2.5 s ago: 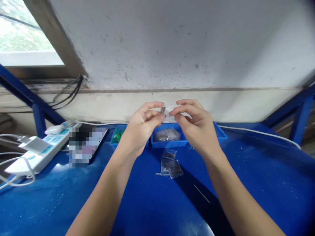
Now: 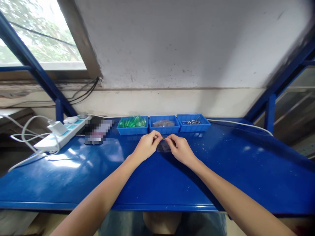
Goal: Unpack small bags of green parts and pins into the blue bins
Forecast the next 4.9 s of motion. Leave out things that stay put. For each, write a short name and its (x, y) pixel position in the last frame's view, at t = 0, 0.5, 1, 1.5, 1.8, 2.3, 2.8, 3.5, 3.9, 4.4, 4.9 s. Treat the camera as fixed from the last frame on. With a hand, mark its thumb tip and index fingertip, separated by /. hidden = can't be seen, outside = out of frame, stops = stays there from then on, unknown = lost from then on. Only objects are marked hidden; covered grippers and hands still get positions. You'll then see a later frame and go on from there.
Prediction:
small clear zip bag: hidden hidden hidden hidden hidden hidden (167, 147) (167, 135) (166, 135) (170, 138) (167, 135)
thin metal pin: (189, 165) (189, 165) (187, 161) (166, 139) (169, 138) (166, 138) (193, 123) hidden hidden hidden hidden
left hand: (161, 138)/(161, 139) (162, 138)/(162, 144) (188, 161)/(186, 160) (165, 135)/(166, 135) (166, 138)/(166, 138) (165, 134)/(164, 144) (172, 152)/(170, 143) (162, 132)/(164, 136) (164, 134)/(163, 135) (172, 146)/(173, 146) (164, 131)/(166, 140)
right hand: (167, 139)/(165, 144) (168, 138)/(170, 145) (187, 122)/(188, 124) (168, 140)/(166, 139) (171, 135)/(171, 142) (168, 139)/(168, 141) (190, 122)/(195, 121) (173, 136)/(171, 135) (175, 138)/(168, 134) (171, 132)/(171, 142) (170, 138)/(165, 138)

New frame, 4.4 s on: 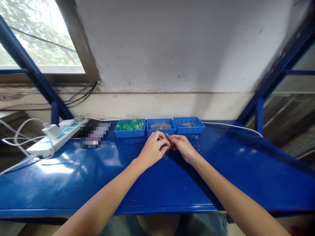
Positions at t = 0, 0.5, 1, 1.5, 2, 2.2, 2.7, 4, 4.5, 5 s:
small clear zip bag: (167, 140) (164, 137) (162, 134) (163, 136) (165, 136) (166, 138) (165, 135) (162, 128) hidden hidden
small clear zip bag: hidden hidden hidden hidden hidden hidden hidden hidden (163, 140) (170, 134)
left hand: (169, 148)/(170, 147) (161, 132)/(163, 142) (160, 135)/(161, 136) (162, 135)/(166, 139) (161, 136)/(161, 135) (161, 138)/(164, 138) (162, 136)/(163, 139) (163, 134)/(165, 133) (160, 140)/(160, 140) (168, 135)/(168, 137)
right hand: (168, 134)/(168, 143) (167, 140)/(162, 140) (169, 138)/(165, 139) (167, 139)/(162, 137) (168, 133)/(166, 140) (166, 137)/(167, 132) (168, 139)/(167, 137) (162, 148)/(163, 142) (165, 140)/(164, 142) (171, 135)/(169, 134)

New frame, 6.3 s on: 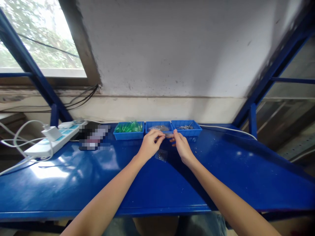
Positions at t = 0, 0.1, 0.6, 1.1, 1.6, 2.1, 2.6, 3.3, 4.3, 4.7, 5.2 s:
small clear zip bag: (168, 135) (170, 132) (161, 129) hidden hidden hidden hidden hidden hidden hidden hidden
small clear zip bag: (161, 155) (161, 155) (160, 155) (158, 137) (162, 136) (159, 135) (160, 135) (157, 140) (172, 120) (183, 101) (175, 129)
left hand: (164, 137)/(166, 137) (167, 141)/(170, 141) (161, 154)/(159, 150) (158, 137)/(162, 137) (158, 132)/(159, 138) (157, 133)/(158, 134) (158, 134)/(158, 133) (158, 134)/(158, 140) (161, 139)/(165, 140) (154, 126)/(157, 127) (149, 132)/(147, 132)
right hand: (173, 132)/(167, 138) (172, 132)/(168, 138) (171, 127)/(169, 124) (158, 142)/(159, 143) (163, 135)/(169, 129) (161, 136)/(161, 140) (162, 136)/(164, 141) (162, 143)/(162, 142) (177, 131)/(174, 130) (186, 118)/(185, 114) (168, 134)/(165, 133)

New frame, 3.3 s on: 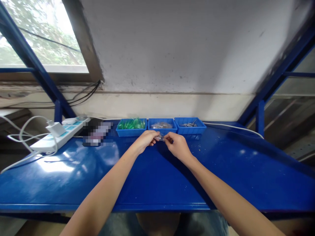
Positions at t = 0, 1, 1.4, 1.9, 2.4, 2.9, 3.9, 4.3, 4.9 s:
blue plastic bin: (162, 126) (162, 126) (162, 126) (161, 127) (161, 132) (164, 130) (153, 118) (170, 124) (188, 116)
small clear zip bag: (160, 138) (176, 129) (190, 112) (184, 146) (176, 187) stops
bunch of clear bags of metal parts: (162, 125) (162, 125) (162, 125) (162, 125) (160, 130) (163, 132) (165, 132) (165, 132) (163, 137)
left hand: (161, 131)/(161, 137) (164, 137)/(168, 138) (157, 123)/(160, 124) (152, 129)/(150, 129) (151, 132)/(146, 126) (153, 136)/(150, 132) (145, 130)/(139, 115) (156, 131)/(152, 120) (157, 155)/(155, 139)
right hand: (165, 140)/(165, 140) (181, 128)/(178, 127) (190, 116)/(190, 111) (172, 132)/(168, 131) (171, 143)/(165, 136) (174, 141)/(166, 136) (173, 138)/(169, 134) (188, 123)/(185, 123) (201, 122)/(200, 127)

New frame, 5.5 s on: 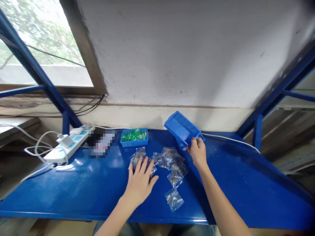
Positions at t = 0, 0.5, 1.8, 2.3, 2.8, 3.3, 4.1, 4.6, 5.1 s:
blue plastic bin: (184, 130) (162, 131) stops
blue plastic bin: (190, 137) (190, 137) (190, 137) (190, 137) (190, 137) (190, 137) (186, 141) (176, 142) (158, 146)
bunch of clear bags of metal parts: (160, 163) (157, 165) (156, 167) (164, 167) stops
bunch of loose metal pins: (188, 137) (188, 137) (188, 137) (188, 137) (188, 137) (188, 137) (185, 141) (173, 149) hidden
left hand: (157, 177)/(155, 162) (132, 174)/(132, 164) (128, 175)/(129, 171) (140, 172)/(138, 162) (163, 171)/(160, 157) (189, 235)/(194, 197) (169, 143)/(170, 138) (163, 143)/(164, 139) (155, 143)/(158, 143)
right hand: (190, 137)/(188, 139) (172, 128)/(174, 127) (176, 157)/(176, 156) (188, 151)/(188, 151) (178, 160)/(179, 159) (184, 153)/(183, 146) (192, 150)/(197, 150) (180, 149)/(186, 138) (163, 157)/(163, 145)

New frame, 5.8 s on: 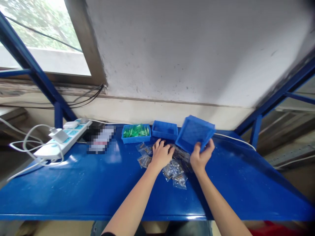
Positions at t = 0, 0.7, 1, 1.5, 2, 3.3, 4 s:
blue plastic bin: (195, 135) (191, 131) (193, 130) (188, 129) (194, 129) stops
blue plastic bin: (136, 134) (136, 134) (137, 133) (133, 131) (158, 147) (132, 126) (140, 127)
bunch of bags of green parts: (136, 131) (136, 131) (138, 131) (134, 128) (165, 149) (155, 150) (160, 155)
left hand: (174, 148)/(173, 146) (136, 127)/(135, 123) (129, 130)/(126, 121) (133, 138)/(120, 118) (151, 151)/(169, 136) (131, 138)/(127, 114) (136, 132)/(133, 122)
right hand: (198, 143)/(207, 137) (195, 141)/(196, 140) (194, 138)/(203, 135) (194, 137)/(200, 133) (174, 140)/(172, 134) (159, 155)/(159, 144) (173, 141)/(176, 132)

